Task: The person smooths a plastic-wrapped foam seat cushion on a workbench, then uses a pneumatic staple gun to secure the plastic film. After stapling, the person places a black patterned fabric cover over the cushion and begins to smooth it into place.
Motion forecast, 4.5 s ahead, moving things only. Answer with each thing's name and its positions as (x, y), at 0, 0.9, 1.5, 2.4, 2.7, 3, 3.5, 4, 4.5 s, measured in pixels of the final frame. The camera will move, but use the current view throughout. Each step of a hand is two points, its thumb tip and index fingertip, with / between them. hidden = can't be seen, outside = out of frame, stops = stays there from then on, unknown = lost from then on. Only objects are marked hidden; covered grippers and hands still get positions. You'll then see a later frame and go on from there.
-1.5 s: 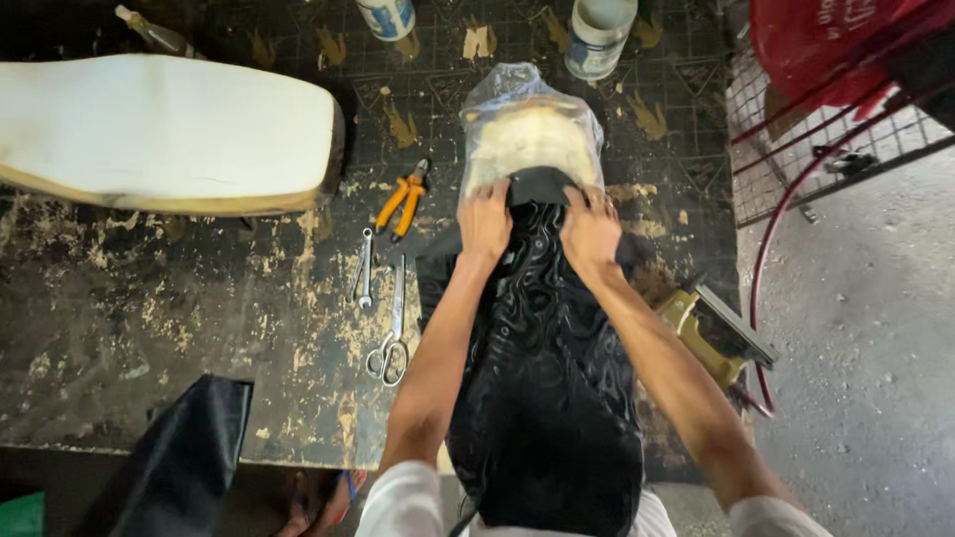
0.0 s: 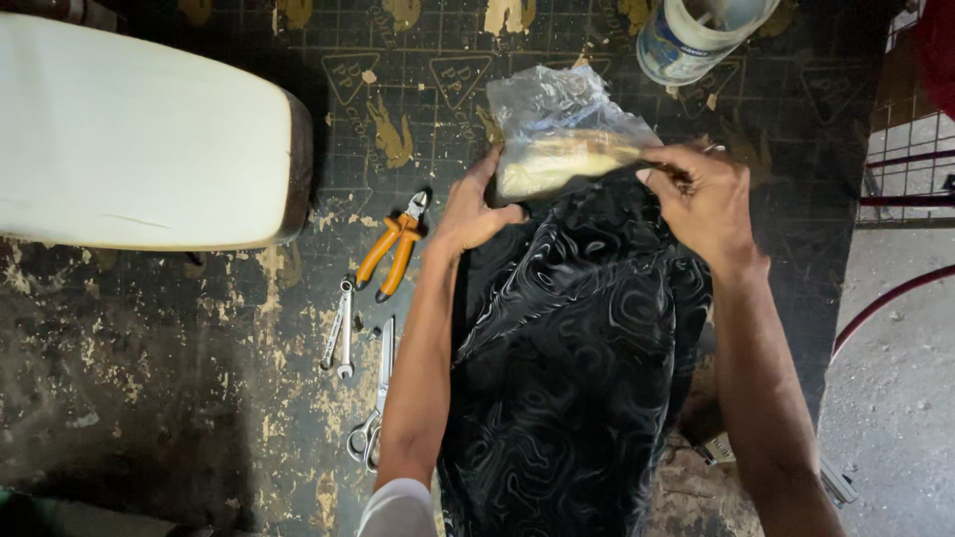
black patterned seat cover: (570, 365) (565, 347) (574, 336) (572, 333) (573, 333) (572, 335) (567, 335) (573, 335) (563, 335)
plastic-wrapped foam seat cushion: (555, 167) (555, 167) (555, 167) (554, 327) (556, 328) (558, 329) (560, 332) (566, 331) (558, 334)
left hand: (517, 216)/(497, 144) (511, 182)/(501, 177) (505, 148)/(495, 159) (503, 138)/(501, 150) (500, 144)/(497, 159) (497, 150)/(499, 162) (479, 150)/(484, 158) (502, 138)/(505, 143) (496, 147)/(497, 139)
right hand: (646, 173)/(646, 148) (656, 158)/(650, 144) (636, 130)/(641, 135) (639, 155)/(645, 150) (648, 165)/(647, 162) (658, 173)/(661, 161) (651, 147)/(640, 147) (661, 168)/(656, 158) (649, 153)/(649, 131)

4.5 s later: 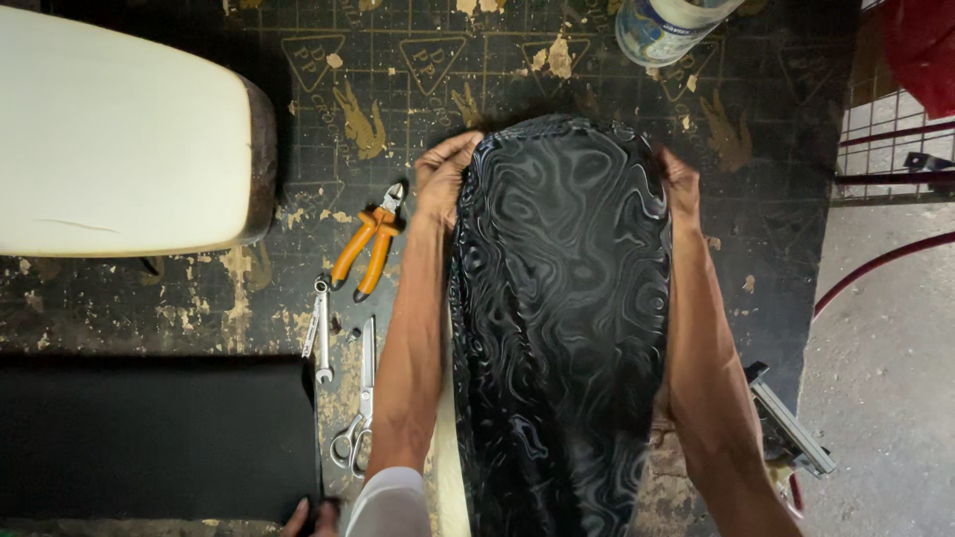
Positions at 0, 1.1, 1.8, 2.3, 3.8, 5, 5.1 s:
black patterned seat cover: (560, 321) (549, 327) (547, 337) (552, 345) (564, 384) (559, 362) (558, 362)
plastic-wrapped foam seat cushion: (549, 321) (540, 325) (538, 337) (546, 343) stops
left hand: (485, 130)/(486, 121) (493, 139)/(488, 122) (470, 148)/(483, 131) (490, 417)/(443, 367) (522, 514)/(503, 506) (490, 525)/(494, 522) (485, 521)/(489, 517)
right hand: (638, 134)/(637, 113) (645, 133)/(636, 123) (649, 185)/(662, 170) (641, 488)/(659, 459) (635, 514)/(651, 514) (641, 482)/(630, 464) (643, 487)/(633, 471)

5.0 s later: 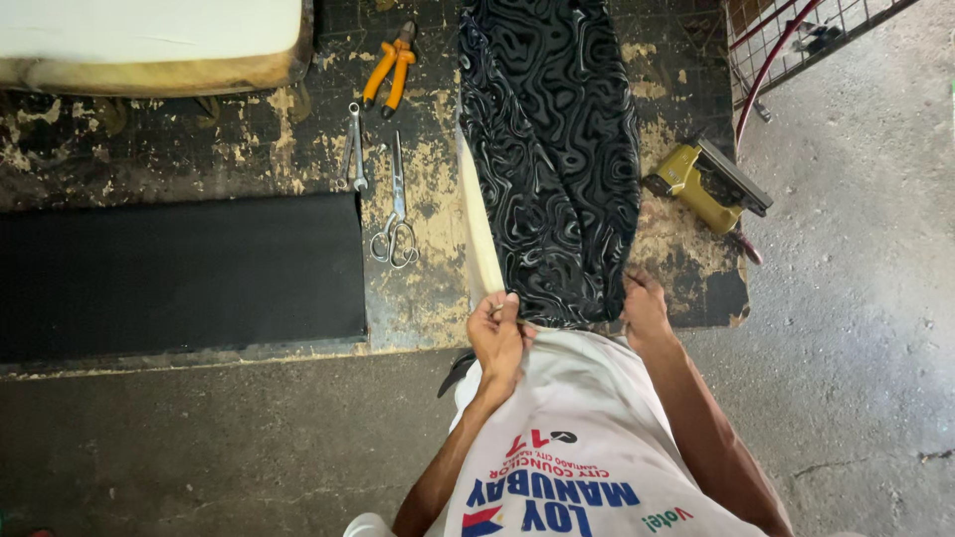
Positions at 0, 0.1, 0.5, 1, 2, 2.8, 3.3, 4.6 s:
black patterned seat cover: (549, 149) (549, 148) (554, 148) (553, 157) (557, 164) (554, 129) (553, 130) (542, 155)
plastic-wrapped foam seat cushion: (537, 164) (537, 164) (537, 164) (537, 164) (537, 164) (549, 263) (555, 264) (542, 194)
left hand: (512, 297)/(515, 300) (507, 297)/(510, 299) (492, 299)/(497, 305) (486, 301)/(500, 314) (526, 295)/(527, 297) (492, 211)/(515, 214) (483, 229)/(490, 253) (498, 211)/(461, 214)
right hand: (627, 277)/(617, 268) (630, 276)/(620, 271) (641, 262)/(637, 271) (637, 259)/(638, 276) (595, 307)/(630, 281) (627, 289)/(616, 285) (634, 321)/(628, 323) (598, 205)/(605, 214)

